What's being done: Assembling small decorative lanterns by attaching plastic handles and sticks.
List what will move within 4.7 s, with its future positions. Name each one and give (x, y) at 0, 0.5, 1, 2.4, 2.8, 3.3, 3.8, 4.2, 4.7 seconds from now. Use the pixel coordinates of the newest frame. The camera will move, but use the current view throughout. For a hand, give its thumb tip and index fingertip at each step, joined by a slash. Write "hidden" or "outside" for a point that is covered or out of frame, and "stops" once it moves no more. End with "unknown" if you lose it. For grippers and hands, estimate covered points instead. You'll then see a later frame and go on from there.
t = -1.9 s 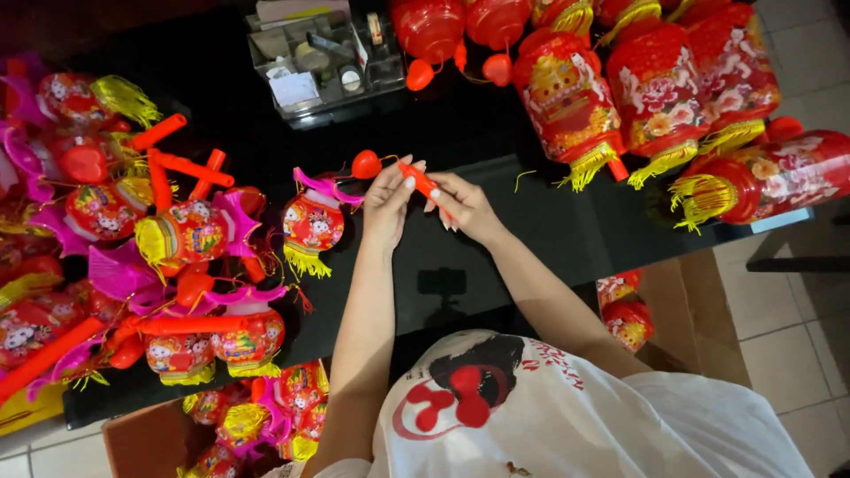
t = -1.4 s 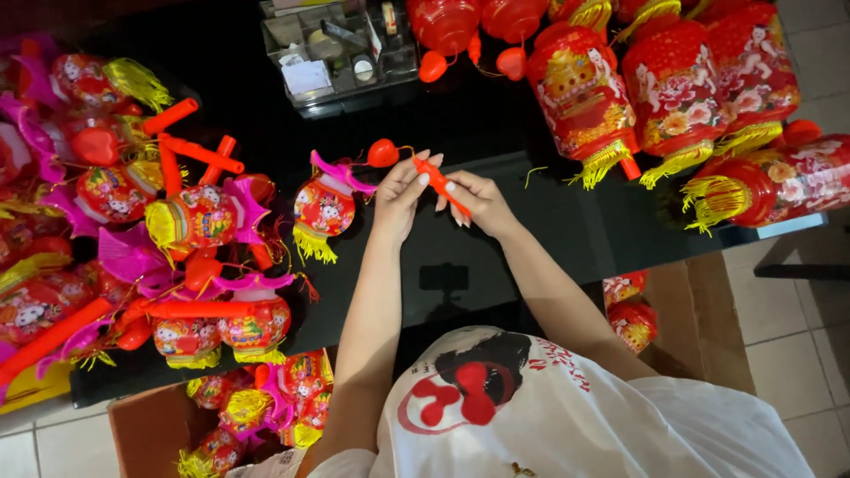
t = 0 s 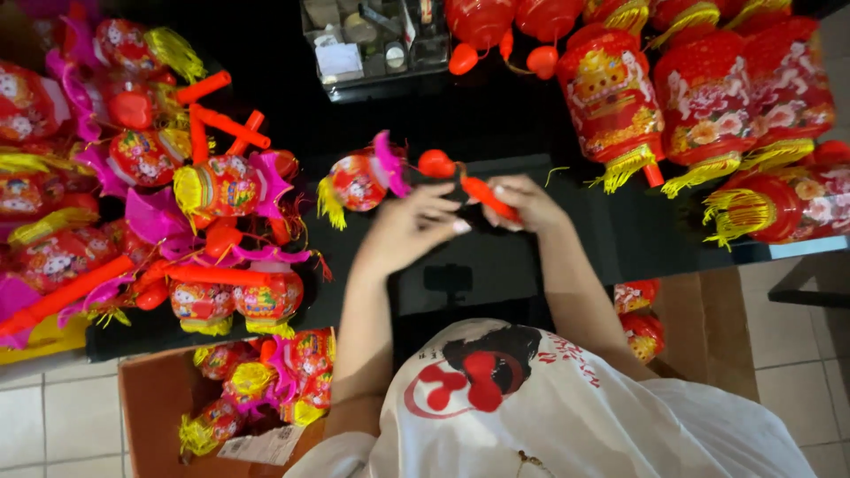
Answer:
small red lantern with pink roof and yellow tassel: (360, 181) (429, 167) (422, 155) (459, 157) (464, 156) (466, 156) (463, 155) (465, 159) (461, 165)
red plastic lantern handle stick: (489, 198) (522, 172) (489, 164) (497, 166) (500, 165) (502, 162) (500, 162) stops
left hand: (460, 223)/(450, 185) (443, 189)/(420, 143) (408, 159)/(414, 142) (455, 166)/(431, 162) (435, 153)/(433, 150) (443, 144)/(430, 130) (477, 154)/(454, 146) (465, 150)/(464, 143) (454, 137)/(463, 136)
right hand: (497, 187)/(486, 199) (531, 163)/(504, 170) (499, 153)/(474, 167) (454, 194)/(464, 153) (455, 191)/(468, 157) (461, 189)/(465, 165) (457, 183)/(477, 145) (454, 194)/(466, 153) (462, 194)/(471, 147)

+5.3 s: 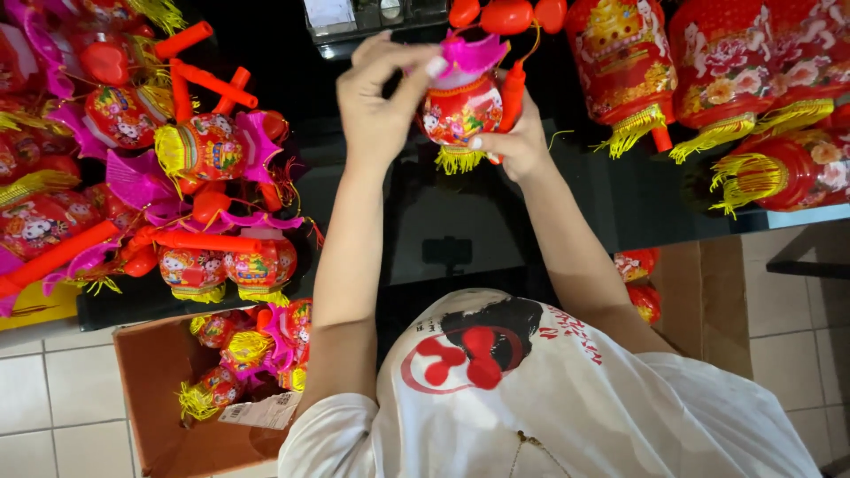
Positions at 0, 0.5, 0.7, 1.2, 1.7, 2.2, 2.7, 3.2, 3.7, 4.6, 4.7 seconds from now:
small red lantern with pink roof and yellow tassel: (462, 106) (488, 79) (509, 76) (420, 80) (403, 121) (417, 132) (416, 131) (418, 132) (449, 158) (454, 160) (459, 160)
red plastic lantern handle stick: (510, 102) (547, 82) (563, 118) (542, 100) (495, 128) (494, 135) (491, 136) (493, 132) (498, 125) (506, 148) (505, 148)
left hand: (436, 65)/(436, 61) (457, 87)/(443, 63) (478, 122)/(427, 43) (444, 114)/(392, 46) (390, 129)/(389, 101) (398, 138)/(407, 108) (397, 138)/(408, 107) (405, 147)/(407, 112) (452, 201)/(444, 134) (443, 198)/(423, 151) (448, 207)/(412, 125)
right hand: (471, 143)/(480, 77) (484, 124)/(529, 43) (587, 90)/(539, 56) (510, 126)/(520, 75) (500, 122)/(482, 111) (500, 133)/(476, 123) (496, 136)/(473, 123) (494, 133)/(475, 118) (496, 179)/(500, 157) (499, 202)/(495, 175) (498, 200)/(499, 152)

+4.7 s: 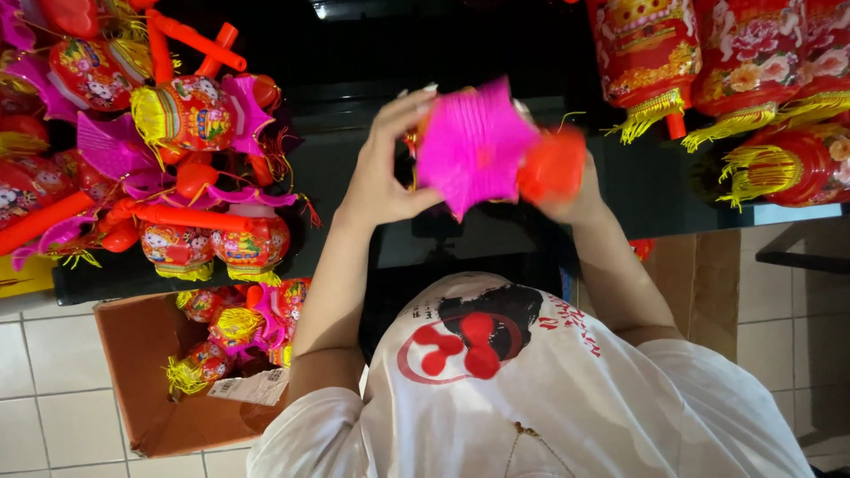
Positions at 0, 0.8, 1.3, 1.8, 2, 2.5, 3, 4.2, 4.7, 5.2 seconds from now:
small red lantern with pink roof and yellow tassel: (467, 143) (460, 127) (454, 132) (453, 134) (456, 135) (456, 135) (445, 130) (450, 130) (453, 123) (453, 137)
left hand: (455, 196)/(420, 103) (443, 124)/(444, 114) (431, 143)/(441, 116) (424, 134)/(439, 118) (426, 142)/(438, 116) (438, 168)/(439, 116) (414, 135)/(429, 113) (424, 136)/(433, 114) (455, 160)/(435, 99) (439, 144)/(441, 118)
right hand: (505, 187)/(509, 136) (517, 113)/(490, 103) (519, 120)/(493, 106) (520, 118)/(492, 109) (519, 119)/(493, 110) (512, 126)/(491, 117) (515, 113)/(485, 109) (521, 111)/(490, 107) (511, 117)/(496, 101) (512, 114)/(496, 101)

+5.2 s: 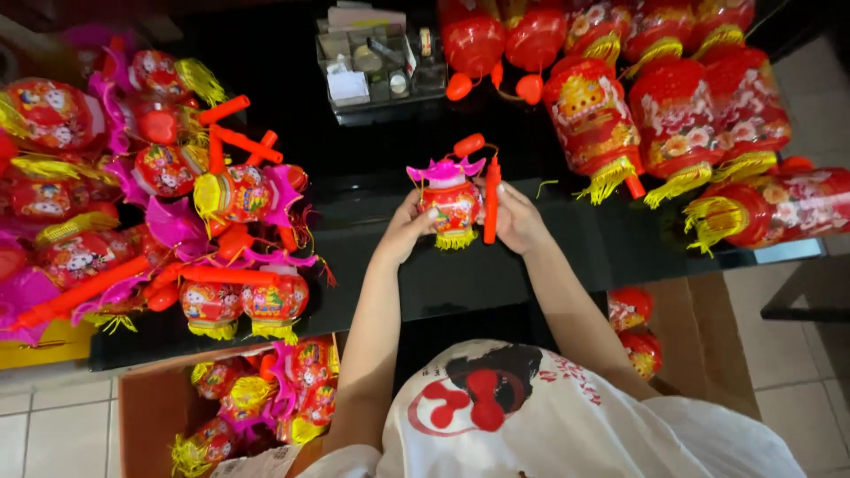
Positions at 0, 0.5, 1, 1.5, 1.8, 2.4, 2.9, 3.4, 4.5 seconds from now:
small red lantern with pink roof and yellow tassel: (450, 203) (441, 197) (451, 204) (458, 191) (452, 186) (491, 133) (466, 126) (475, 124) (419, 140)
red plastic lantern handle stick: (491, 202) (488, 196) (496, 193) (496, 196) (493, 192) (552, 126) (525, 129) (532, 132) (500, 138)
left hand: (439, 207)/(439, 189) (419, 200)/(432, 187) (441, 221)/(438, 190) (459, 218)/(429, 183) (426, 195)/(422, 193) (433, 154)/(409, 114) (477, 156)/(446, 142) (444, 179)/(437, 184) (412, 153)/(419, 132)
right hand: (497, 182)/(483, 174) (493, 178)/(474, 176) (491, 192)/(475, 169) (459, 229)/(479, 177) (452, 224)/(481, 167) (506, 182)/(535, 95) (463, 168)/(512, 98) (469, 166)/(525, 95) (512, 122)/(476, 114)

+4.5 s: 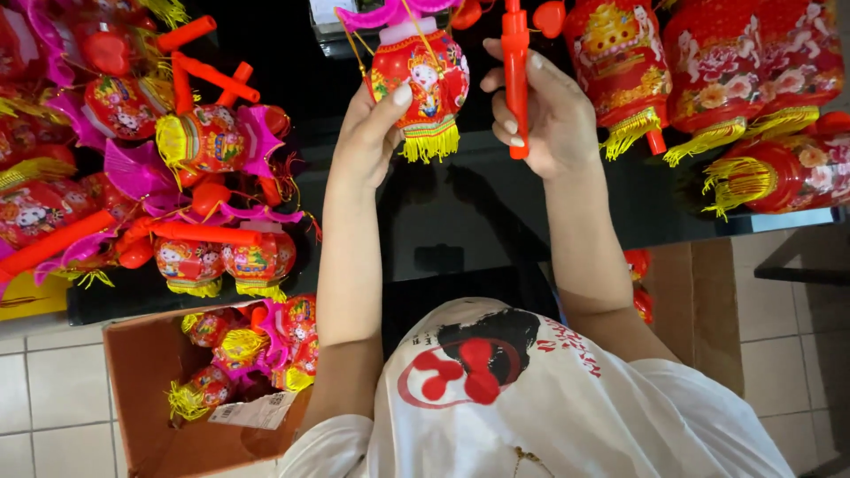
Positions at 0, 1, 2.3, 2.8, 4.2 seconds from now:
small red lantern with pink roof and yellow tassel: (418, 78) (456, 175) (428, 119) (453, 174) (360, 94)
red plastic lantern handle stick: (515, 80) (517, 165) (511, 135) (507, 166) (478, 148)
left hand: (409, 95)/(418, 68) (460, 195)/(446, 200) (456, 167)/(413, 100) (465, 223)/(440, 178) (464, 129)/(475, 109)
right hand: (532, 60)/(489, 47) (497, 223)/(511, 211) (521, 125)/(501, 119) (490, 236)/(495, 216) (480, 143)/(466, 150)

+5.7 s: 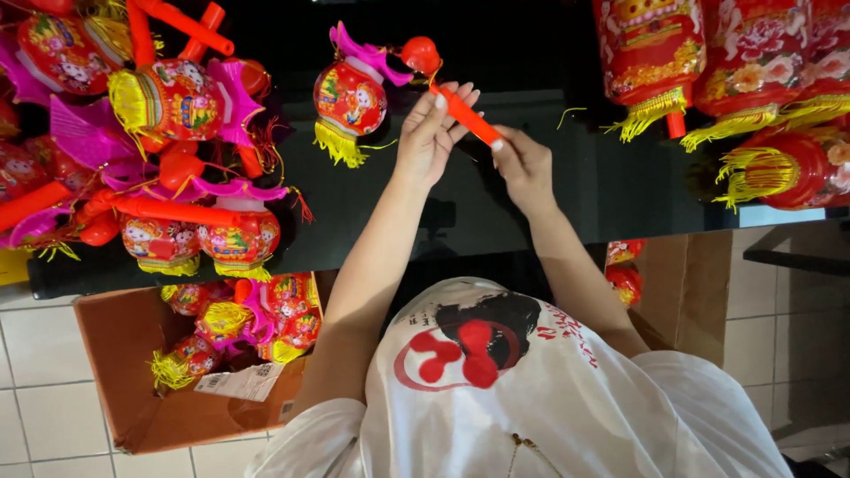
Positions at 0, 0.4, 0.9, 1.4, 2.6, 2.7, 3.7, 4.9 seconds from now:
left hand: (441, 100)/(455, 86) (437, 98)/(448, 85) (435, 97)/(446, 84) (430, 96)/(441, 83) (423, 91)/(438, 79) (425, 89)/(440, 77) (437, 92)/(464, 92) (434, 85)/(458, 91)
right hand: (497, 139)/(487, 130) (506, 135)/(497, 141) (499, 139)/(496, 141) (496, 143)/(499, 134) (489, 149)/(486, 132) (488, 149)/(490, 129) (471, 155)/(476, 138) (463, 158)/(469, 132)

